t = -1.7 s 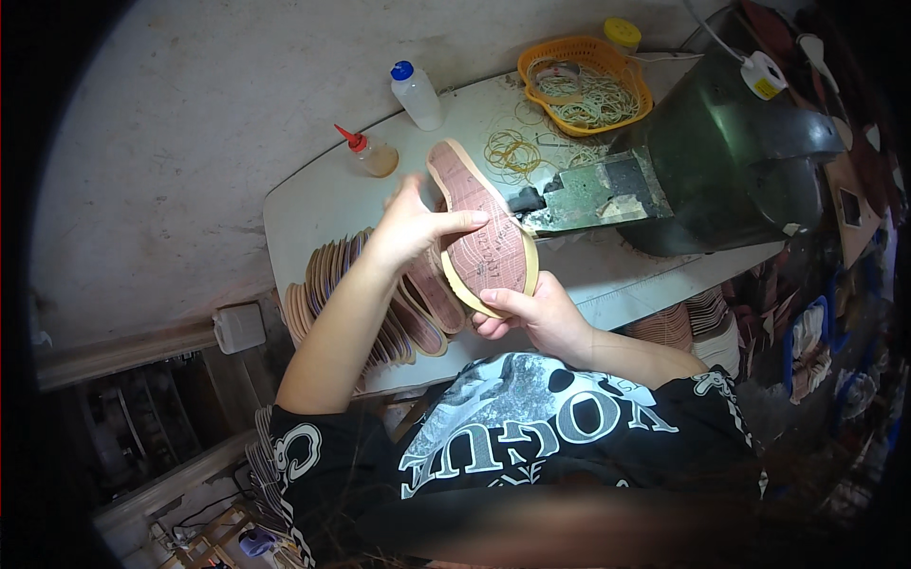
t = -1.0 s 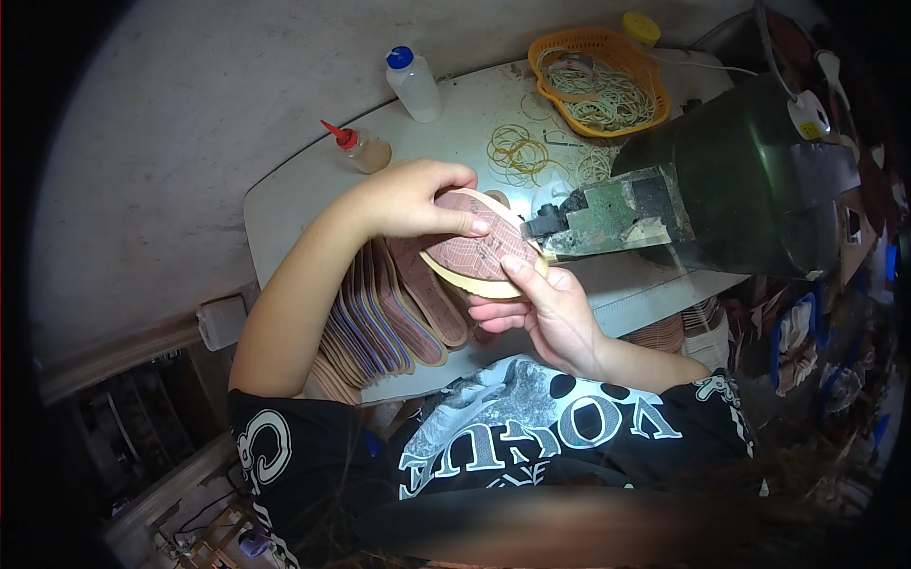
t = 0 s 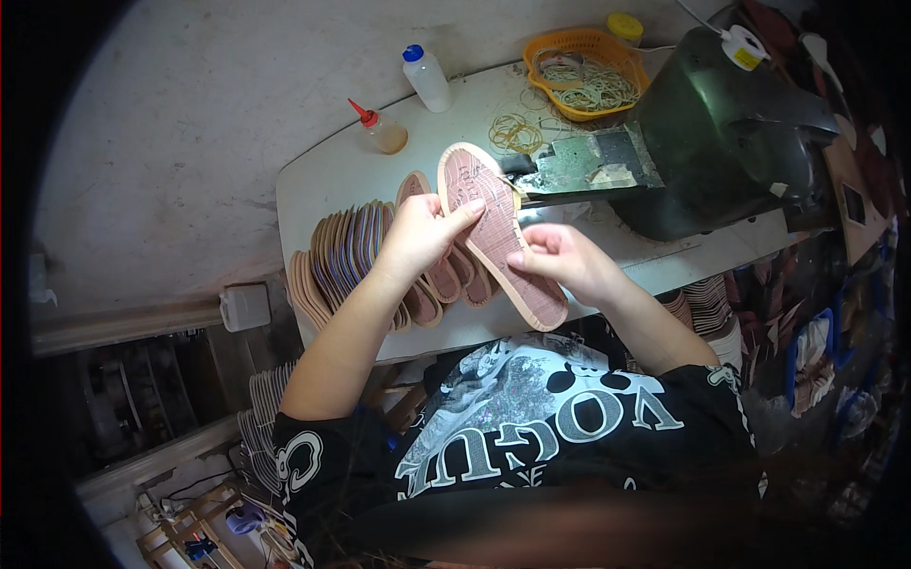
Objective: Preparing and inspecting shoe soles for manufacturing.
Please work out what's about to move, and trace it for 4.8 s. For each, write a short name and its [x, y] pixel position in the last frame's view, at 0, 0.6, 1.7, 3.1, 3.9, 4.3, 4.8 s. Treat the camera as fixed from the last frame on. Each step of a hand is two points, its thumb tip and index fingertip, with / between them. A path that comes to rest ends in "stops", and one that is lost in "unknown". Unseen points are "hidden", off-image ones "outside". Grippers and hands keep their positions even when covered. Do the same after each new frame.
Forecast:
pink insole with tan edging: [498, 239] [451, 205] [432, 255] [473, 169] [369, 225] [387, 212] [376, 215]
left hand: [484, 211]/[474, 227] [444, 155]/[453, 165] [443, 252]/[444, 235] [450, 120]/[453, 126] [429, 253]/[435, 222] [437, 255]/[450, 244] [431, 256]/[441, 246]
right hand: [512, 259]/[502, 258] [482, 260]/[475, 278] [479, 261]/[478, 257] [513, 219]/[499, 239] [478, 285]/[476, 283] [493, 284]/[502, 280] [483, 282]/[484, 271]

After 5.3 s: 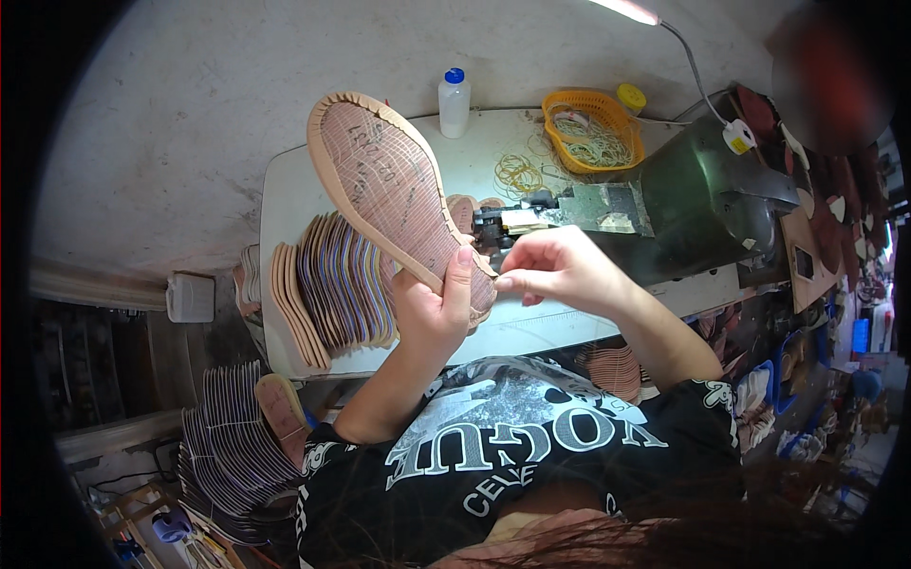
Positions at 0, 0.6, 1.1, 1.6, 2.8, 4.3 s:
pink insole with tan edging: [403, 216] [393, 214] [484, 186] [449, 172] [412, 273] [392, 299]
left hand: [463, 254]/[466, 245] [464, 242]/[461, 231] [488, 176]/[478, 177] [451, 161]/[458, 165] [488, 301]/[451, 265] [478, 322]/[479, 305]
right hand: [503, 281]/[510, 280] [510, 282]/[514, 274] [517, 247]/[495, 256] [522, 243]/[505, 259] [528, 330]/[537, 311] [510, 334]/[508, 325]

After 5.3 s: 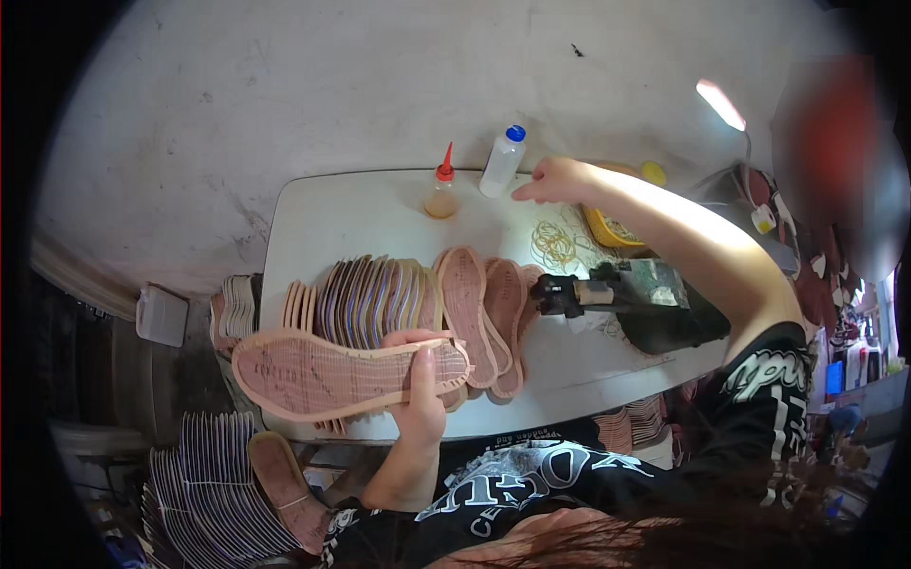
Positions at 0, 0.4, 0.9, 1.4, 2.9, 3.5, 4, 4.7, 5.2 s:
pink insole with tan edging: [353, 376] [349, 381] [398, 395] [456, 435] [454, 440] [415, 405] [377, 390] [373, 401] [454, 425]
white bottle with blue cap: [503, 162] [494, 157] [622, 287] [617, 390] [617, 377] [634, 307] [536, 152] [515, 168] [516, 167]
left hand: [425, 352]/[424, 335] [439, 336]/[416, 318] [517, 378]/[472, 344] [594, 433]/[554, 385] [597, 430]/[556, 384] [544, 396]/[503, 352] [438, 406]/[436, 348] [408, 442]/[421, 356] [474, 457]/[495, 384]
right hand: [514, 200]/[536, 195] [489, 159]/[512, 134] [651, 285]/[596, 218] [628, 413]/[610, 358] [633, 404]/[614, 349] [622, 331]/[619, 260] [529, 149]/[549, 120] [524, 188]/[545, 178] [606, 424]/[597, 414]

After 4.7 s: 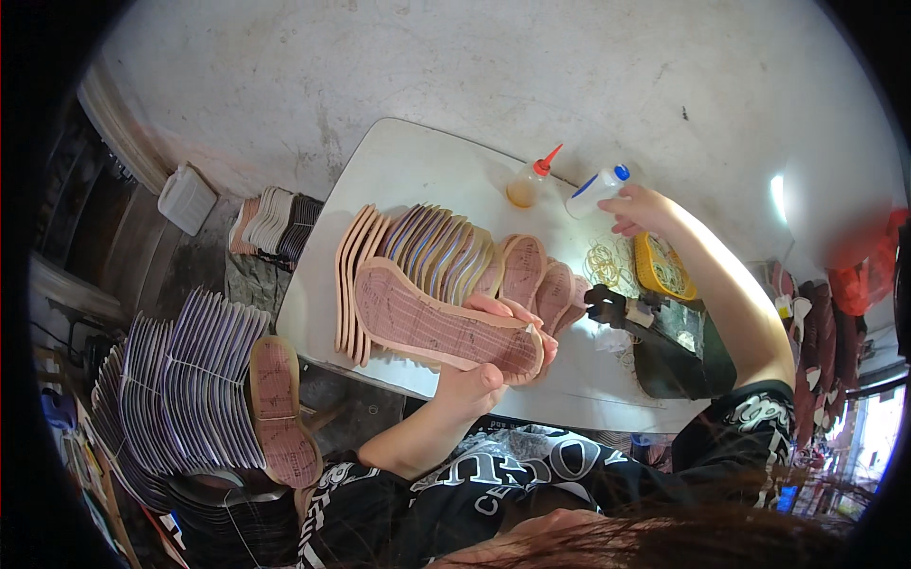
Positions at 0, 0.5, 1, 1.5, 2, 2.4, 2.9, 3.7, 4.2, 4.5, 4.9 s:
pink insole with tan edging: [448, 327] [512, 375] [581, 411] [578, 415] [579, 414] [588, 414] [586, 407] [576, 399] [582, 391] [586, 389] [579, 385]
left hand: [477, 372]/[502, 304] [523, 408]/[553, 352] [622, 450]/[624, 419] [622, 446]/[623, 435] [620, 443]/[622, 435] [616, 441]/[617, 437] [615, 451]/[617, 443] [610, 451]/[611, 444] [609, 444]/[611, 438] [605, 431]/[604, 428] [603, 430]/[601, 424]
right hand: [603, 211]/[617, 210] [627, 420]/[622, 410] [636, 415]/[608, 422] [627, 437]/[596, 449] [627, 447]/[614, 458] [630, 445]/[611, 465] [623, 463]/[610, 472] [615, 466]/[608, 471] [615, 456]/[601, 468] [614, 451]/[597, 461] [610, 452]/[598, 459]

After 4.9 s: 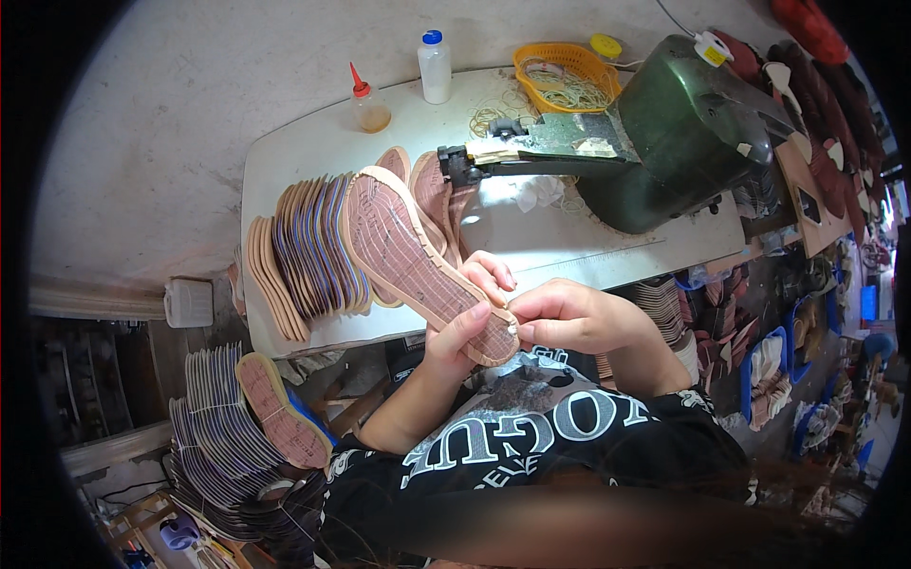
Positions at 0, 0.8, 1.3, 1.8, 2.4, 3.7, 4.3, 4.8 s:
pink insole with tan edging: [430, 273] [440, 269] [439, 269] [434, 258] [397, 222] [378, 198] [400, 262] [390, 331]
left hand: [481, 314]/[496, 305] [491, 318]/[508, 310] [493, 325]/[511, 310] [477, 301]/[499, 282] [385, 222]/[390, 209] [380, 205]/[374, 180] [424, 281]/[407, 250] [432, 283]/[436, 255]
right hand: [520, 336]/[520, 348] [526, 331]/[526, 355] [523, 330]/[524, 358] [519, 335]/[511, 350] [538, 277]/[522, 284] [440, 243]/[434, 234] [449, 248]/[441, 261] [455, 243]/[461, 235]

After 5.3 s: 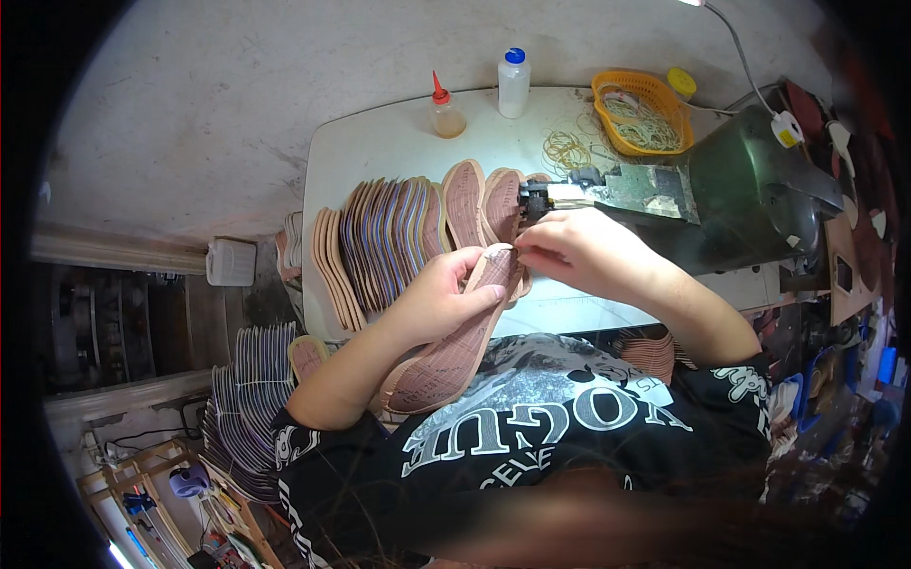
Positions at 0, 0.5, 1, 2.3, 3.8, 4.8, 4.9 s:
pink insole with tan edging: [458, 334] [466, 342] [475, 338] [505, 201] [489, 293] [482, 321] [481, 321]
left hand: [503, 295]/[509, 269] [513, 301]/[519, 279] [521, 292]/[521, 275] [527, 195]/[513, 198] [502, 268]/[516, 285] [520, 288]/[518, 272] [523, 288]/[518, 273]
right hand: [535, 260]/[540, 250] [535, 259]/[542, 256] [546, 260]/[553, 254] [538, 218]/[516, 230] [537, 291]/[511, 317] [551, 252]/[563, 251] [551, 250]/[566, 250]

